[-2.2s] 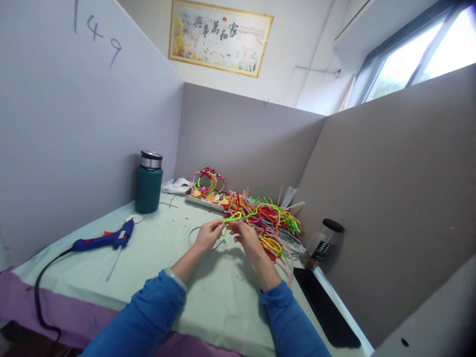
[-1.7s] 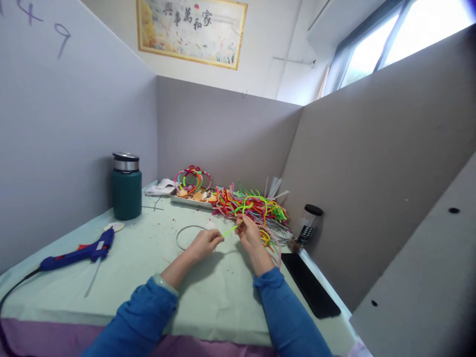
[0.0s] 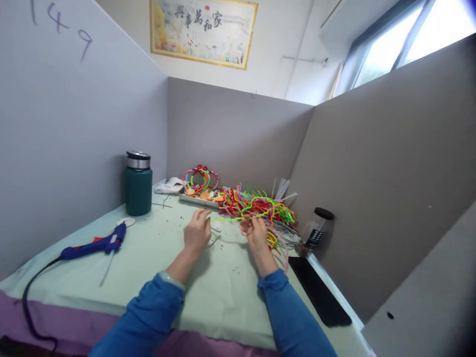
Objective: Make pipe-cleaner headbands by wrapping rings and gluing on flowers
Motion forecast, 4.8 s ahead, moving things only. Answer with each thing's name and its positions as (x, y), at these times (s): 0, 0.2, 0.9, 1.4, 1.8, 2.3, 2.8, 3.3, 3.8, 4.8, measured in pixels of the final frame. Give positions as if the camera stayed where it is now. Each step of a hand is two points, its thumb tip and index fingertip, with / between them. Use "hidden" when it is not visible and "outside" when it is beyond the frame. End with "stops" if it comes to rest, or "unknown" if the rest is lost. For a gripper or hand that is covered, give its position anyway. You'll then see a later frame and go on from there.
neon green pipe cleaner: (232, 220) (225, 222) (207, 224) (205, 222) (204, 223) (202, 223) (206, 221) (201, 217) stops
left hand: (210, 220)/(214, 213) (221, 226)/(226, 223) (224, 228)/(228, 227) (223, 226)/(225, 226) (223, 227)/(225, 224) (224, 227)/(225, 227) (226, 231)/(229, 233) (225, 224)/(222, 228) stops
right hand: (252, 215)/(252, 216) (240, 218)/(239, 218) (231, 223)/(228, 223) (231, 226)/(229, 230) (230, 224)/(231, 230) (232, 225)/(230, 225) (230, 234)/(232, 236) (227, 228)/(226, 227) (228, 227)/(227, 230) (226, 230)/(221, 228)

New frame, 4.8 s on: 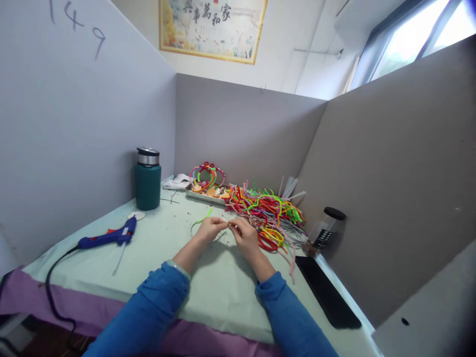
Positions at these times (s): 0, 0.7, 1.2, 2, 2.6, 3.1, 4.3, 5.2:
neon green pipe cleaner: (207, 216) (209, 215) (208, 216) (207, 218) (223, 219) (230, 217) (247, 220) (256, 229)
left hand: (230, 224)/(227, 227) (230, 228)/(232, 231) (231, 223)/(225, 229) (226, 224)/(230, 225) (223, 221)/(223, 224) (221, 220)/(223, 222) (222, 225)/(222, 228) (229, 237)/(231, 244)
right hand: (232, 227)/(227, 225) (235, 227)/(239, 230) (231, 224)/(231, 225) (235, 221)/(239, 229) (242, 218)/(245, 225) (255, 215)/(258, 220) (276, 213)/(278, 221) (288, 216)/(287, 223)

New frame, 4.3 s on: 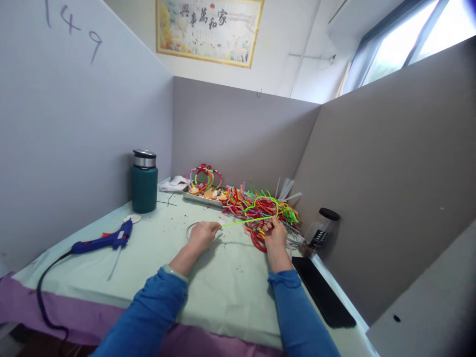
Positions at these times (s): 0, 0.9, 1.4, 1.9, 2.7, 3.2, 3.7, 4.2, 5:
neon green pipe cleaner: (244, 222) (253, 230) (256, 274) (251, 294) (247, 292) (245, 291) (244, 289) stops
thin metal headband ring: (193, 229) (193, 229) (199, 225) (212, 214) (221, 217) (223, 217) stops
left hand: (219, 227)/(220, 230) (227, 239)/(228, 246) (215, 236)/(215, 238) (219, 222)/(222, 221) (226, 221)/(222, 228) (225, 221)/(223, 226) (225, 225)/(229, 221) (224, 222)/(228, 222) (224, 221)/(224, 223)
right hand: (273, 214)/(275, 222) (284, 218)/(284, 224) (261, 216)/(264, 222) (230, 226)/(231, 230) (226, 227)/(227, 231) (228, 227)/(228, 230) stops

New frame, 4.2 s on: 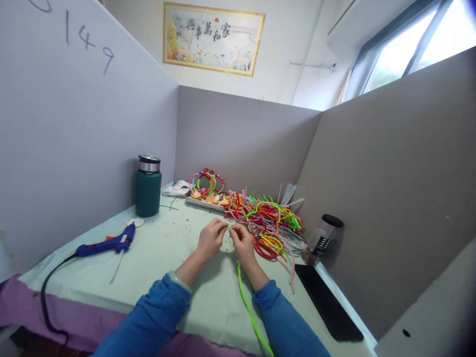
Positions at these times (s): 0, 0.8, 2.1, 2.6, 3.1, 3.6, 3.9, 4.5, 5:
neon green pipe cleaner: (244, 296) (244, 294) (247, 293) (257, 274) (271, 260) (269, 226) (268, 236) (268, 236) (272, 244)
thin metal headband ring: (227, 223) (227, 223) (226, 227) (222, 232) (225, 228) (219, 234) (212, 234) (224, 226) (226, 229)
left hand: (226, 228)/(230, 227) (226, 226)/(226, 229) (227, 225)/(226, 227) (222, 220)/(221, 225) (228, 229)/(228, 233) (232, 246)/(233, 249) (225, 238)/(227, 241) (224, 225)/(224, 225) (227, 227)/(225, 230)
right hand: (232, 230)/(231, 232) (231, 230)/(231, 235) (233, 229)/(232, 236) (233, 229)/(230, 232) (243, 223)/(242, 231) (234, 229)/(235, 238) (225, 237)/(224, 240) (231, 232)/(229, 236) (234, 229)/(233, 233)

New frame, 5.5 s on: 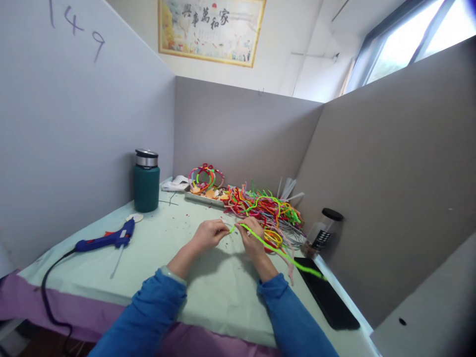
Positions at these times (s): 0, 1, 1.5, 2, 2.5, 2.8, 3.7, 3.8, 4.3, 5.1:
neon green pipe cleaner: (274, 250) (265, 237) (268, 233) (268, 246) (267, 255) (264, 244) (266, 240) (266, 239) (264, 236) (265, 244)
thin metal headband ring: (222, 220) (228, 222) (228, 222) (218, 216) (210, 220) (208, 211) (228, 222) (228, 222) (228, 222) (226, 231)
left hand: (228, 232)/(230, 235) (226, 221)/(226, 223) (228, 223)/(226, 225) (227, 227)/(229, 228) (224, 233)/(225, 234) (222, 229)/(225, 228) (226, 222)/(224, 223) stops
right hand: (238, 224)/(237, 227) (229, 229)/(226, 232) (230, 226)/(230, 230) (232, 225)/(233, 229) (232, 229)/(231, 232) (227, 232)/(224, 234) (232, 228)/(228, 229) (233, 227)/(229, 229) (234, 225)/(232, 228) (233, 226)/(229, 225)

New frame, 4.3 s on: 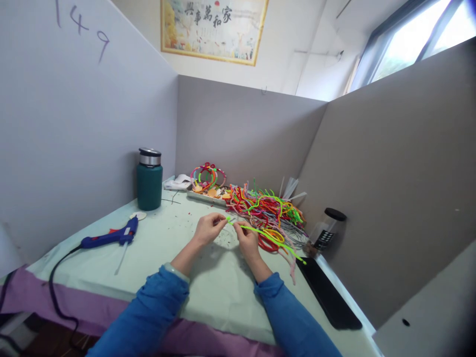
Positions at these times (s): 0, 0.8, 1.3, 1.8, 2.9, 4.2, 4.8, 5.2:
neon green pipe cleaner: (266, 235) (267, 243) (268, 240) (261, 233) (261, 232) (257, 243) (254, 245) (261, 233)
right hand: (236, 224)/(234, 227) (235, 225)/(231, 224) (233, 223)/(231, 223) (232, 224)/(233, 227) (233, 223)/(234, 228) (227, 229)/(226, 232) (230, 228)/(226, 227) (234, 224)/(231, 224)

